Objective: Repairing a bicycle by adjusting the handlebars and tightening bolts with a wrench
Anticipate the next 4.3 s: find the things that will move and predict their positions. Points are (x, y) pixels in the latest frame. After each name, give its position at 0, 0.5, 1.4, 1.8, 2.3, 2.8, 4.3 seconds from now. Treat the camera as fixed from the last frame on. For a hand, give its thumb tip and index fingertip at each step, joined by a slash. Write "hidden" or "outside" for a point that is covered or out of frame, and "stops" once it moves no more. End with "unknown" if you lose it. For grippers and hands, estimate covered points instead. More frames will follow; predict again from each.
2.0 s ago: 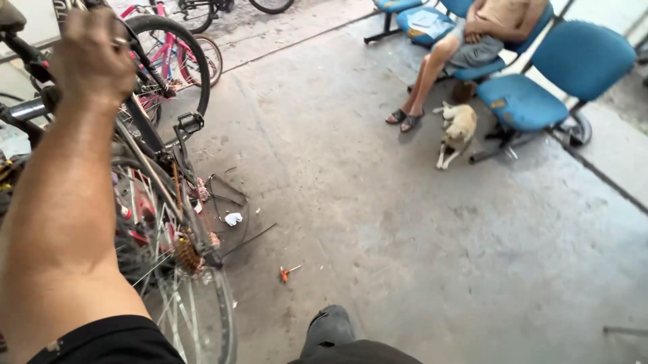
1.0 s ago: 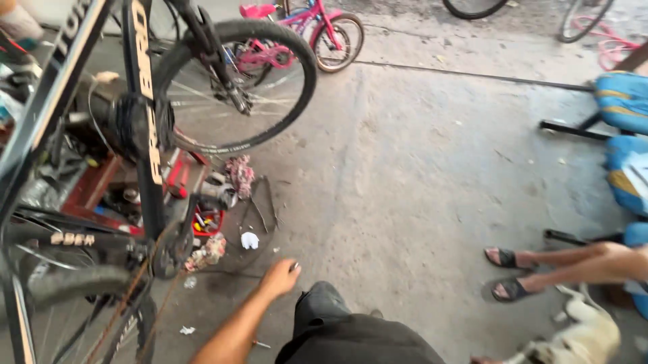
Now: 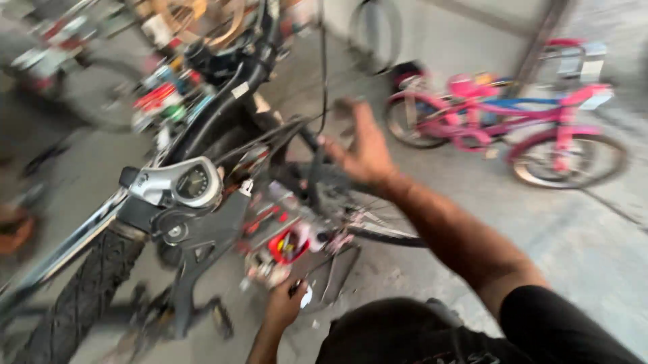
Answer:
black Firebird bicycle: (228, 172) (228, 172) (211, 199) (210, 235) (223, 217) (225, 233) (218, 223)
small metal wrench: (296, 288) outside (90, 285) (76, 276) (171, 268) (261, 260) (277, 233)
black cable housing: (289, 126) (363, 57) (247, 142) (235, 155) (229, 151) hidden hidden
left hand: (306, 281)/(307, 279) outside (199, 286)/(122, 215) (185, 271)/(113, 211) (287, 198)/(259, 186) (282, 218)/(259, 193) (272, 192)/(247, 171)
right hand: (318, 143)/(334, 101) (391, 58)/(384, 49) (274, 190)/(255, 173) (275, 191)/(236, 169) (270, 178)/(280, 165) (265, 180)/(273, 176) (264, 185)/(252, 177)

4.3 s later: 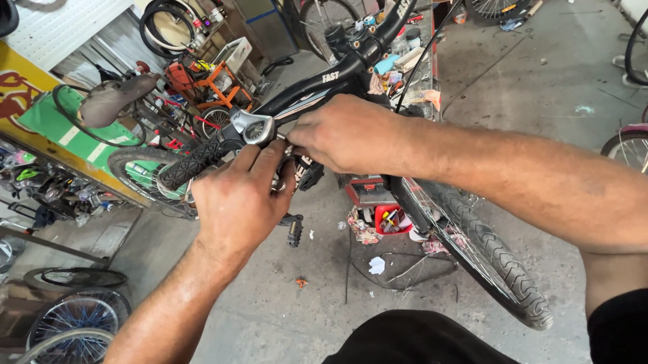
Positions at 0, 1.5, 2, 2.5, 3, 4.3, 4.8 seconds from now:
black Firebird bicycle: (304, 164) (344, 122) (308, 169) (302, 173) (304, 172) hidden hidden
small metal wrench: (277, 185) hidden (223, 172) (216, 192) (276, 185) hidden hidden
right hand: (302, 154)/(301, 144) (283, 150)/(282, 137) (301, 151)/(300, 138) (298, 152)/(288, 139) (302, 153)/(294, 135) unknown

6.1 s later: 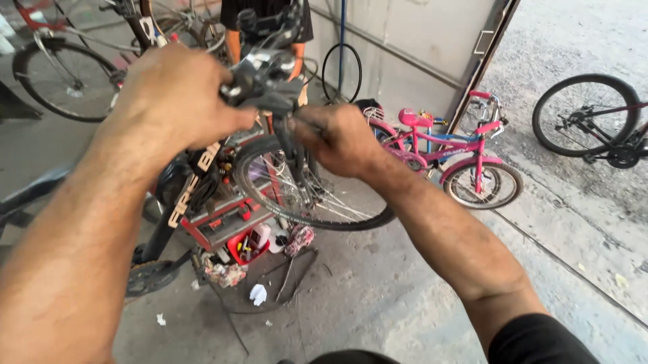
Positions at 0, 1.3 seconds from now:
black Firebird bicycle: (197, 177) (184, 192)
small metal wrench: (231, 92) outside
black cable housing: (309, 123) outside
left hand: (259, 119)/(218, 106) outside
right hand: (289, 121)/(308, 138) (561, 363)/(563, 346)

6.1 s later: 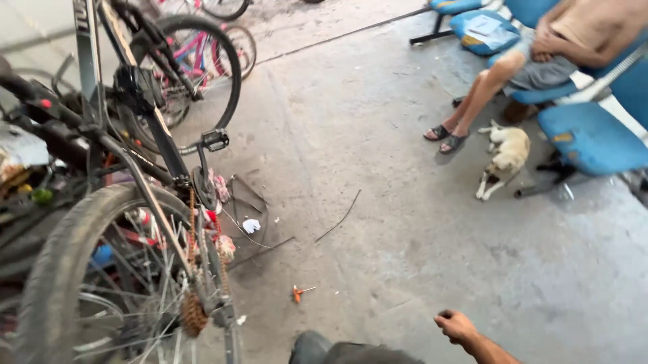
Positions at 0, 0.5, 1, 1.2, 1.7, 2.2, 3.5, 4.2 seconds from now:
black Firebird bicycle: (147, 126) (147, 126) (147, 126) (147, 126) (147, 126) (154, 98) (156, 72) (165, 70)
small metal wrench: hidden (287, 216) (251, 121) (231, 76) outside outside (152, 71) (128, 64)

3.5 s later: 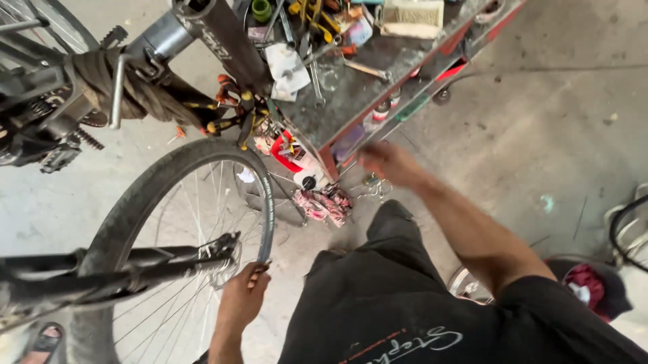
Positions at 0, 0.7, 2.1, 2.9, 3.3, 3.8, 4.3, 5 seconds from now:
black Firebird bicycle: (81, 202) (177, 258) stops
small metal wrench: (259, 270) (330, 277) (356, 256) (358, 256) (334, 223) (338, 206) (349, 241) (362, 262)
orange T-handle socket wrench: hidden hidden hidden (356, 15) outside outside (365, 21) (337, 31)
left hand: (267, 275)/(268, 266) (332, 262)/(342, 273) (361, 247)/(367, 258) (362, 247)/(372, 258) (336, 210)/(344, 228) (341, 197)/(345, 212) (354, 232)/(361, 248) (365, 255)/(369, 264)
right hand: (364, 156)/(361, 164) outside (346, 52)/(348, 42) (359, 26)/(354, 8) outside outside (378, 32)/(371, 23) (355, 27)/(340, 23)

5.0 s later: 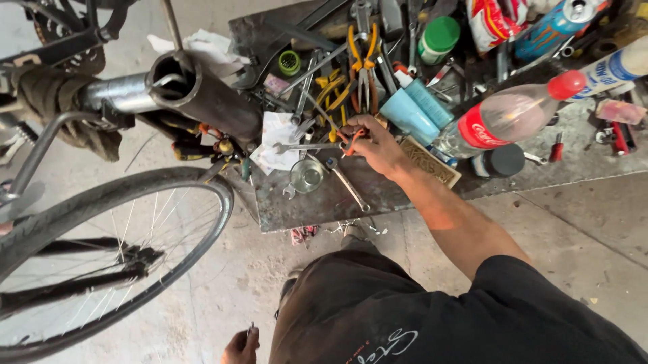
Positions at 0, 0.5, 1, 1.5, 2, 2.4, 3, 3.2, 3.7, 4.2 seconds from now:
small metal wrench: (250, 331) (246, 334) (243, 337) (228, 356) (188, 296) (200, 232) hidden hidden hidden hidden
orange T-handle socket wrench: (339, 133) (351, 127) (341, 129) (341, 129) (341, 129) (341, 129) (341, 129) (341, 129) (341, 129) hidden
orange-handled screwdriver: (208, 130) (208, 130) (208, 130) (208, 130) (208, 130) (208, 130) (208, 130) (181, 117) (176, 147) (218, 248)
right hand: (354, 145)/(346, 128) (376, 120)/(376, 109) (363, 100)/(380, 81) (355, 126)/(361, 108) (281, 216)/(286, 208) (303, 231)/(304, 221) (400, 252)/(401, 250) (407, 248)/(408, 245) (283, 222)/(284, 209) (228, 234)/(229, 228)

